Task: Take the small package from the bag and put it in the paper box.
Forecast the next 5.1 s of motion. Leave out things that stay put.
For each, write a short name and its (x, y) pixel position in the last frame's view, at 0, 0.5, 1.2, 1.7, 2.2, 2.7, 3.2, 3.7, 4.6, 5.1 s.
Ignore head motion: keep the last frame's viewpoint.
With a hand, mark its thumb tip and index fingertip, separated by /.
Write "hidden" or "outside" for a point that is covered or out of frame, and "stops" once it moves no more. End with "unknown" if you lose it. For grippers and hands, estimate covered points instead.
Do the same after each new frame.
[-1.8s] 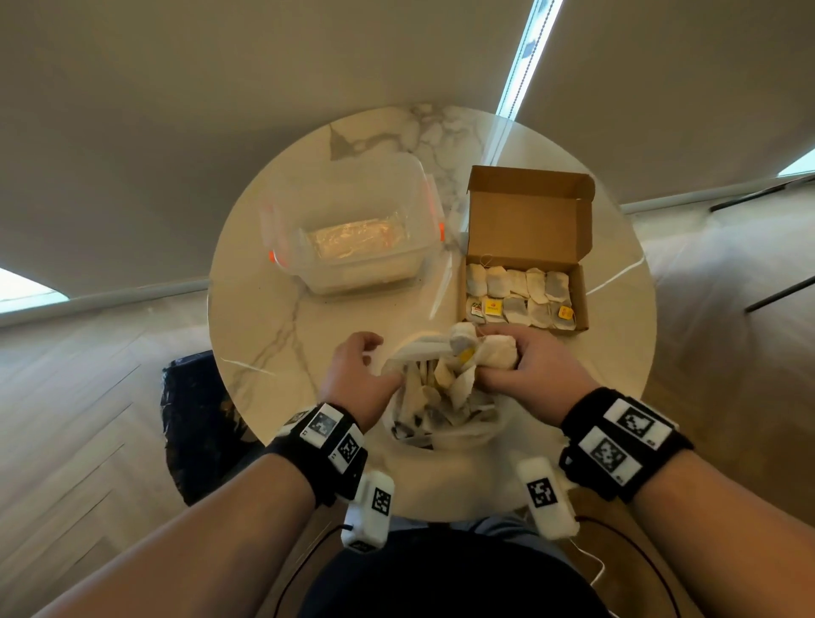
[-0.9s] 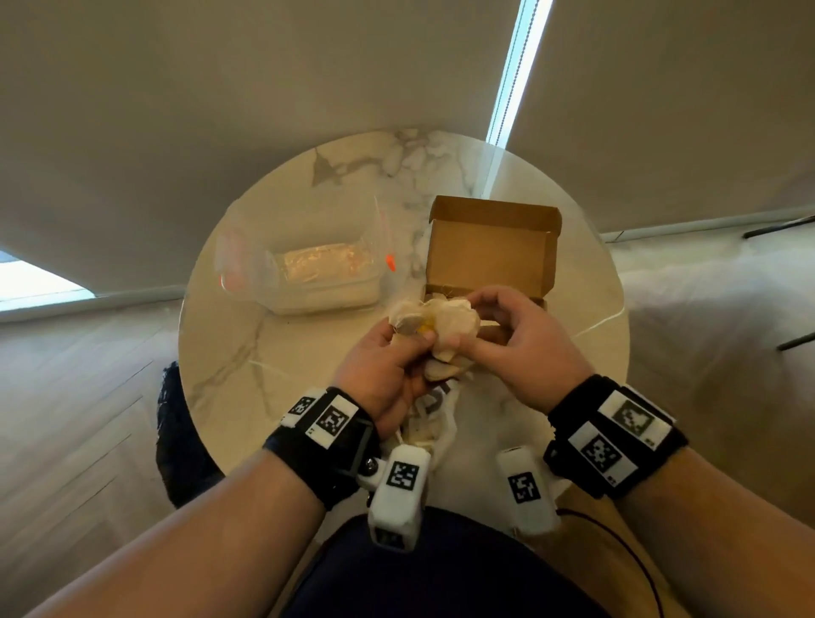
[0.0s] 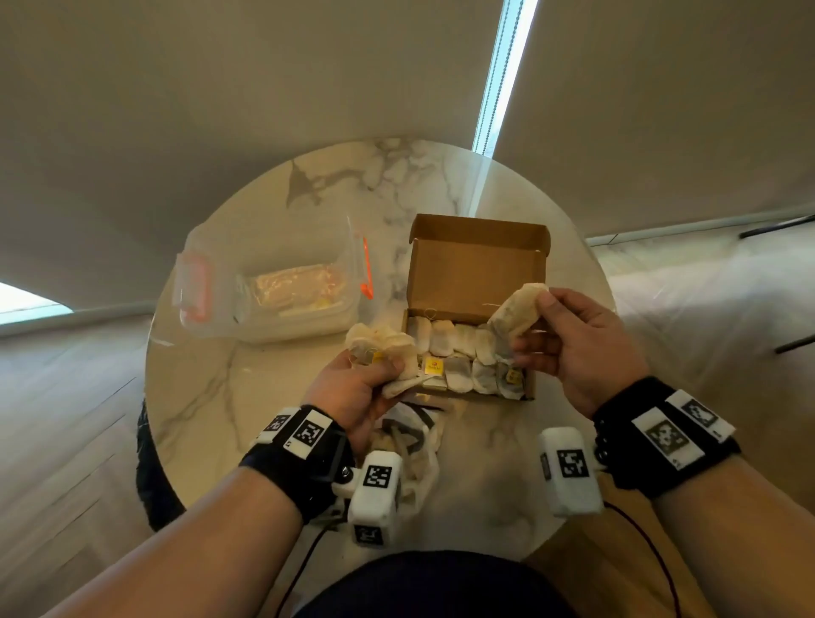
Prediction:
bunch of tea bags: (382, 352) (431, 349) (400, 345) (422, 375) (419, 374) (413, 375) (433, 356) (400, 372) (405, 371) (413, 348)
white tea bag: (517, 311) (462, 344) (526, 347) (511, 334) (506, 335) (507, 344) hidden hidden hidden hidden
left hand: (399, 366)/(394, 345) (461, 372)/(458, 350) (418, 361)/(410, 345) (429, 395)/(421, 377) (428, 397)/(418, 381) (425, 398)/(416, 380) (449, 361)/(453, 353) (403, 381)/(405, 375) (412, 380)/(410, 371) (418, 358)/(420, 344)
right hand: (543, 292)/(523, 296) (481, 332)/(460, 335) (540, 345)/(536, 349) (525, 351)/(519, 352) (518, 337)/(511, 340) (511, 361)/(517, 364) (469, 346)/(462, 343) (492, 338)/(487, 337) (472, 349)/(469, 343) (440, 354)/(447, 340)

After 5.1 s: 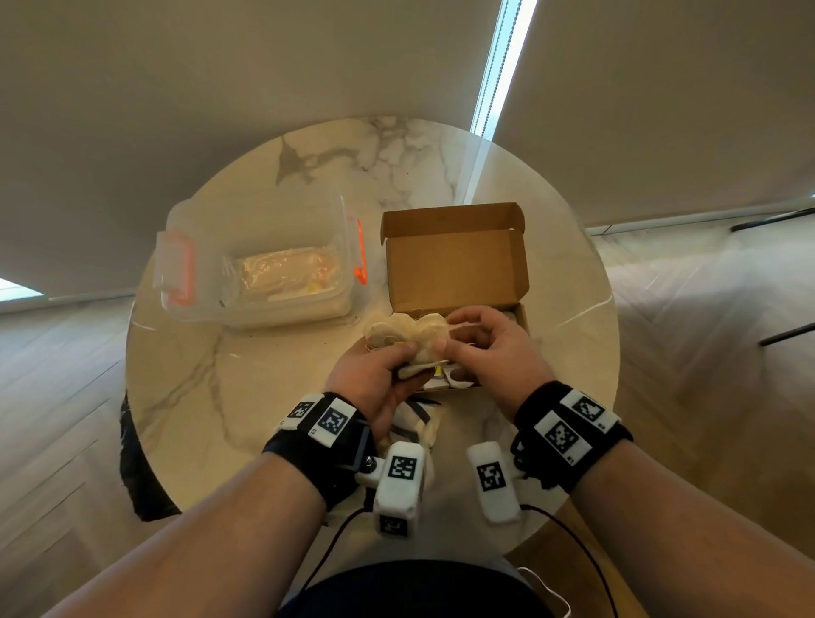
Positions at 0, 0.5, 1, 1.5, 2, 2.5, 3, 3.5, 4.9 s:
bunch of tea bags: (407, 336) (400, 336) (391, 335) (396, 356) (393, 354) (371, 341) (342, 347) (354, 330) (334, 358)
white tea bag: hidden (431, 342) (478, 331) (449, 332) (448, 335) hidden hidden hidden hidden
white tea bag: hidden hidden hidden hidden hidden hidden hidden (391, 356) (405, 327)
left hand: (413, 347)/(415, 332) (413, 344)/(407, 331) (405, 350)/(398, 340) (411, 368)/(399, 358) (407, 368)/(397, 359) (382, 354)/(385, 349) (347, 381)/(352, 360) (363, 346)/(371, 335) (325, 364)/(338, 367)
right hand: (436, 343)/(443, 328) (450, 337)/(436, 333) (489, 322)/(474, 320) (459, 338)/(460, 330) (450, 331)/(453, 331) (441, 343)/(452, 332) (433, 332)/(431, 321) (404, 362)/(396, 343) (402, 335)/(407, 315)

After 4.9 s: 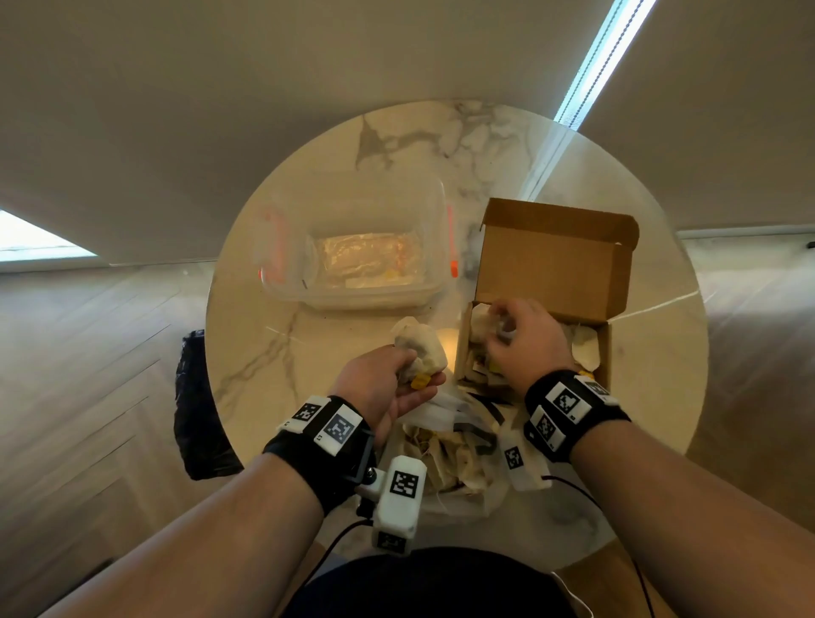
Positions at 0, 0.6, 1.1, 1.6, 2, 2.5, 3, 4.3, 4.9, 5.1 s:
bunch of tea bags: (420, 349) (418, 353) (428, 347) (466, 356) (433, 346) (418, 356) (440, 348) (477, 328) (508, 339) (465, 337)
white tea bag: hidden hidden hidden hidden (518, 348) (481, 375) stops
left hand: (412, 355)/(423, 359) (413, 357)/(422, 358) (424, 348)/(434, 350) (478, 368)/(479, 354) (443, 345)/(446, 348) (415, 385)/(426, 365) (432, 362)/(449, 351) (479, 341)/(478, 327) (522, 357)/(519, 336) (480, 345)/(478, 335)
right hand: (486, 332)/(491, 312) (485, 338)/(480, 337) (455, 385)/(474, 389) (486, 367)/(495, 370) (532, 351)/(545, 341) (491, 372)/(484, 362) (485, 360)/(487, 362) (570, 372)/(564, 344) (531, 357)/(538, 343) (536, 353)/(548, 349)

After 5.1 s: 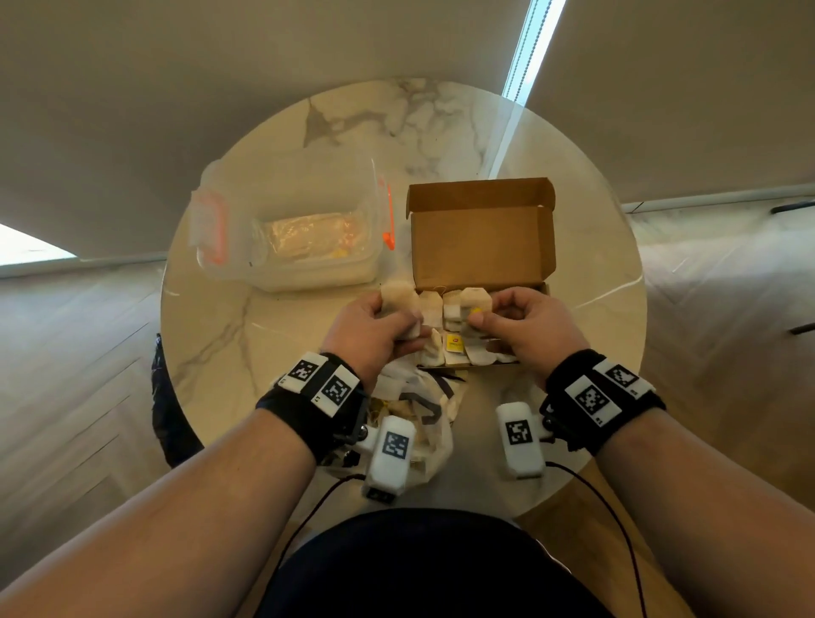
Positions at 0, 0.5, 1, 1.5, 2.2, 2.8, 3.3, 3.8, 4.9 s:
bunch of tea bags: (400, 306) (361, 307) (393, 309) (407, 309) hidden hidden hidden hidden hidden
tea bag with yellow tag: (475, 305) (454, 339) (459, 347) stops
white tea bag: hidden hidden hidden (512, 299) (483, 342) stops
white tea bag: hidden hidden hidden hidden (396, 310) (489, 284) (476, 298) (521, 288) (516, 334)
left hand: (414, 311)/(414, 303) (355, 308)/(366, 298) (389, 312)/(398, 306) (405, 305)/(414, 305) (393, 305)/(401, 299) (476, 274)/(485, 268) (469, 289)/(472, 290) (508, 280)/(509, 279) (484, 343)/(479, 324)
right hand: (469, 317)/(482, 313) (449, 342)/(464, 344) (442, 319)/(451, 331) (514, 298)/(516, 291) (481, 338)/(493, 326) (473, 359)/(462, 349) (563, 336)/(540, 322) (520, 327)/(508, 321) (524, 330)/(526, 324)

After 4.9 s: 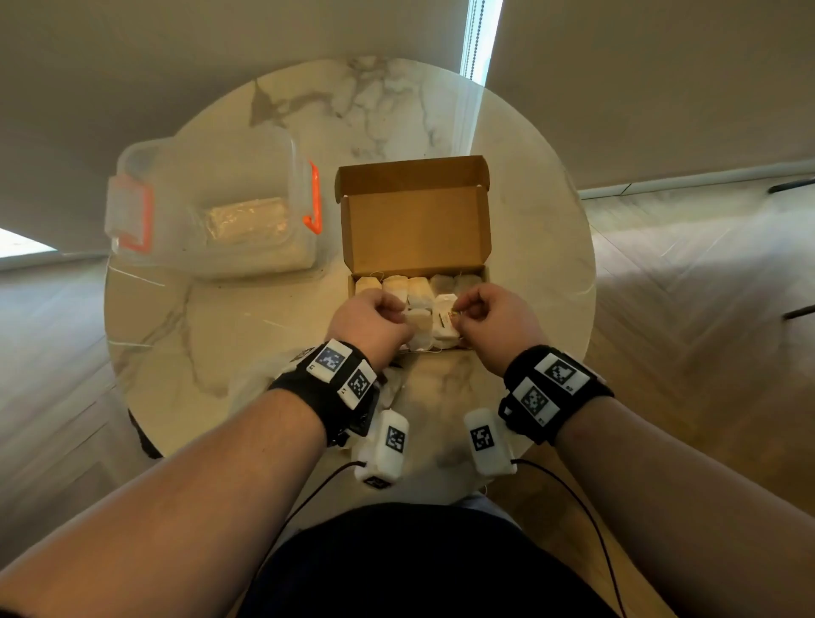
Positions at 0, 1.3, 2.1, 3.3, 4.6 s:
white plastic bag: (274, 389) (297, 432) (328, 433) (307, 438) (317, 486)
left hand: (412, 329)/(407, 310) (257, 412)/(273, 394) (303, 426)/(330, 364) (268, 407)/(301, 369) (251, 329)/(332, 372)
right hand: (455, 315)/(456, 309) (333, 441)/(334, 426) (333, 453)/(367, 399) (324, 468)/(320, 409) (297, 396)/(280, 354)

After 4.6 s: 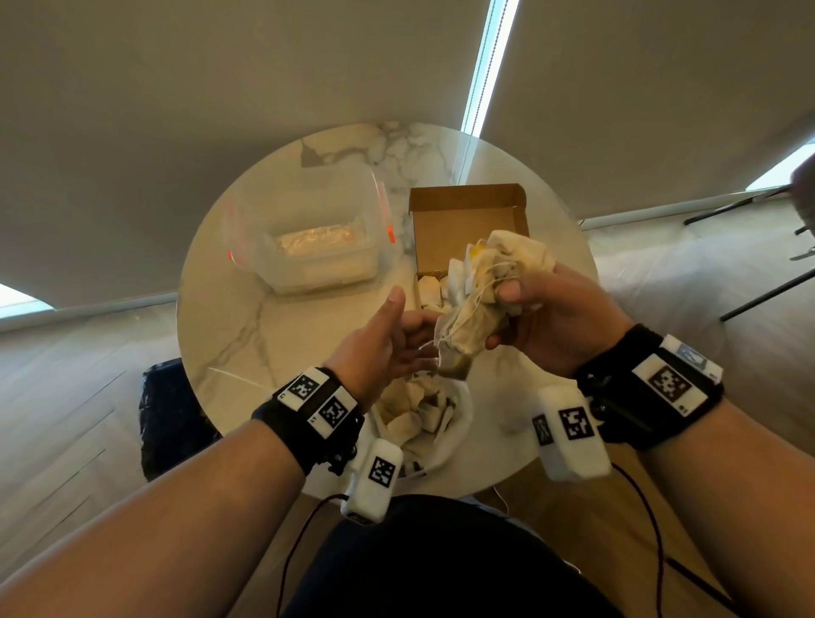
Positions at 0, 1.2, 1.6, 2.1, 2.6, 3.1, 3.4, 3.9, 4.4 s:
bunch of tea bags: (486, 291) (482, 243) (451, 261) (465, 261) (432, 250) (436, 239) (435, 241) (463, 250) (433, 271)
tea bag with yellow tag: hidden hidden (545, 222) (508, 229) (536, 219) (518, 247) (517, 241) (501, 257) (460, 267)
left hand: (400, 290)/(455, 324) (482, 241)/(483, 237) (463, 259)/(463, 255) (494, 248)/(485, 244) (451, 245)/(437, 240) (452, 232)/(440, 232) (454, 239)/(439, 233) (490, 245)/(472, 242) (448, 262)/(433, 255)
right hand: (497, 294)/(478, 271) (521, 230)/(515, 227) (556, 209)/(532, 213) (524, 220)/(493, 224) (554, 205)/(519, 238) (530, 237)/(516, 270) (530, 228)/(525, 267) (522, 266)/(529, 293) (557, 309)/(542, 297)

